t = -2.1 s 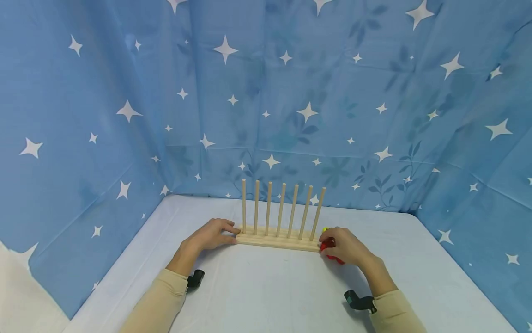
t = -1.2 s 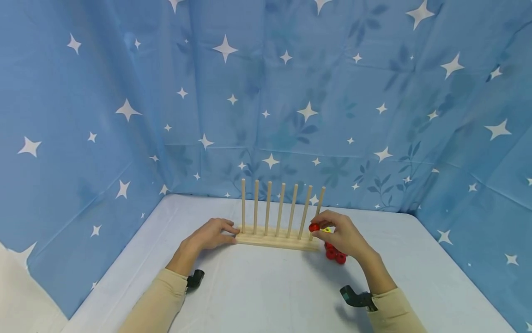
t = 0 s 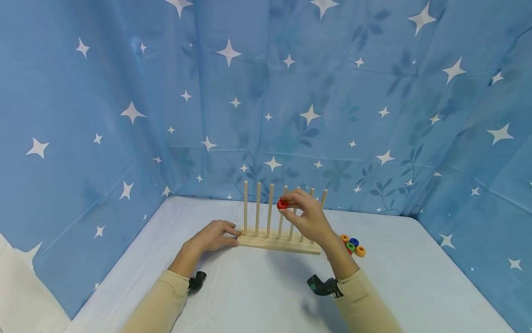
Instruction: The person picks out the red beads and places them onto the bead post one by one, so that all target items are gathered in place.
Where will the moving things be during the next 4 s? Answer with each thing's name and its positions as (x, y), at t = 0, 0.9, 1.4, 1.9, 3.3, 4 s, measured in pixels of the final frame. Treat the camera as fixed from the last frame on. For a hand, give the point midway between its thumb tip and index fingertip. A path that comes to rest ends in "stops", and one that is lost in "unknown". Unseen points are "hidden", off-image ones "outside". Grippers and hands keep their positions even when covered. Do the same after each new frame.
red wooden bead: (283, 203) (268, 183) (261, 178) (255, 176) (247, 181) (246, 181)
right hand: (284, 207) (270, 185) (262, 180) (255, 177) (248, 182) (246, 182)

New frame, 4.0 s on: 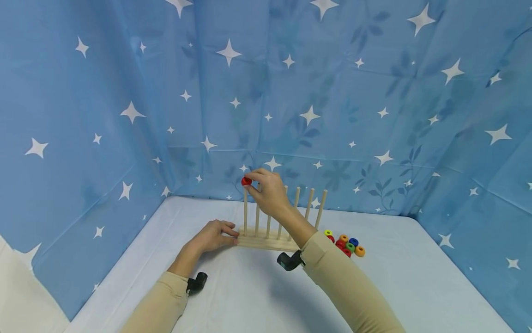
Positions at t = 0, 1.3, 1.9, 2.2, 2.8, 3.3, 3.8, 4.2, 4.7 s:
red wooden bead: (246, 181) (245, 233) stops
right hand: (246, 182) (260, 192) (273, 207) (277, 209) (291, 204) (311, 195) (326, 192) (336, 192) (340, 199)

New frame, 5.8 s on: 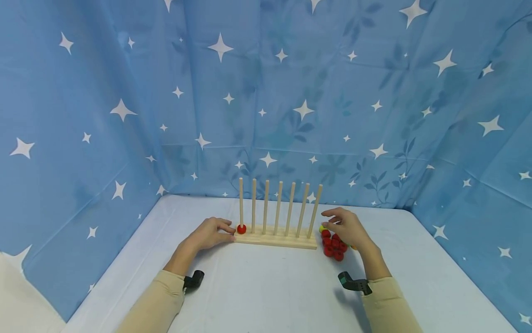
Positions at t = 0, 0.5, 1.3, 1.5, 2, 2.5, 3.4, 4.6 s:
red wooden bead: (326, 234) (326, 234) (326, 234) (326, 234) (326, 234) (326, 234) (327, 231) (330, 212)
right hand: (327, 220) (328, 224) (327, 232) (327, 233) (328, 234) (328, 234) (331, 232) (333, 213)

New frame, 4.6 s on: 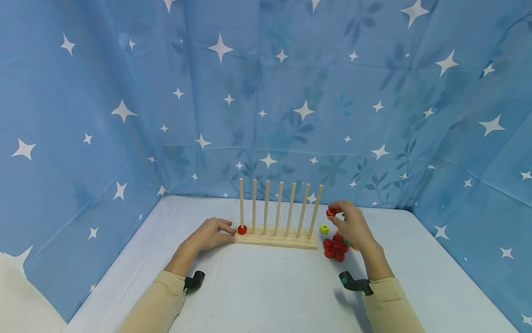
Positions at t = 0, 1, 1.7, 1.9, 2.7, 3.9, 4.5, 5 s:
red wooden bead: (331, 213) (337, 193) (328, 191) (322, 192) (301, 194) (269, 190) (260, 186) (252, 182)
right hand: (333, 214) (340, 194) (330, 191) (324, 193) (303, 194) (270, 190) (262, 187) (253, 182)

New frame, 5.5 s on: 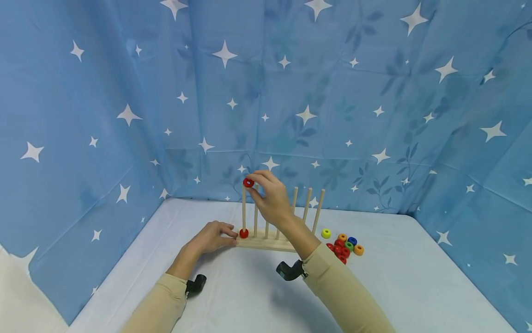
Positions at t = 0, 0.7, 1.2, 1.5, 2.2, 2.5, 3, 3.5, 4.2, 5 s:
red wooden bead: (249, 182) (245, 183) (245, 183) (244, 182) (243, 181) (243, 181) (243, 181) (243, 186) (244, 228) (244, 228)
right hand: (249, 183) (246, 184) (246, 184) (245, 183) (244, 183) (244, 183) (244, 183) (243, 185) (254, 185) (268, 194)

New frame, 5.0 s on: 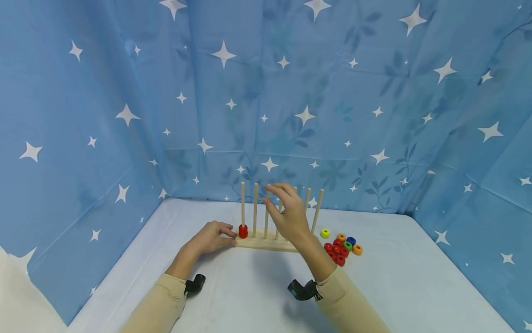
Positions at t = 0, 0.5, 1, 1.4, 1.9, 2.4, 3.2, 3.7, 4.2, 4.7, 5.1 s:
right hand: (267, 194) (277, 199) (281, 199) (291, 196) (312, 190) (325, 189) (338, 194) (339, 203) (337, 215) (339, 226) (340, 232)

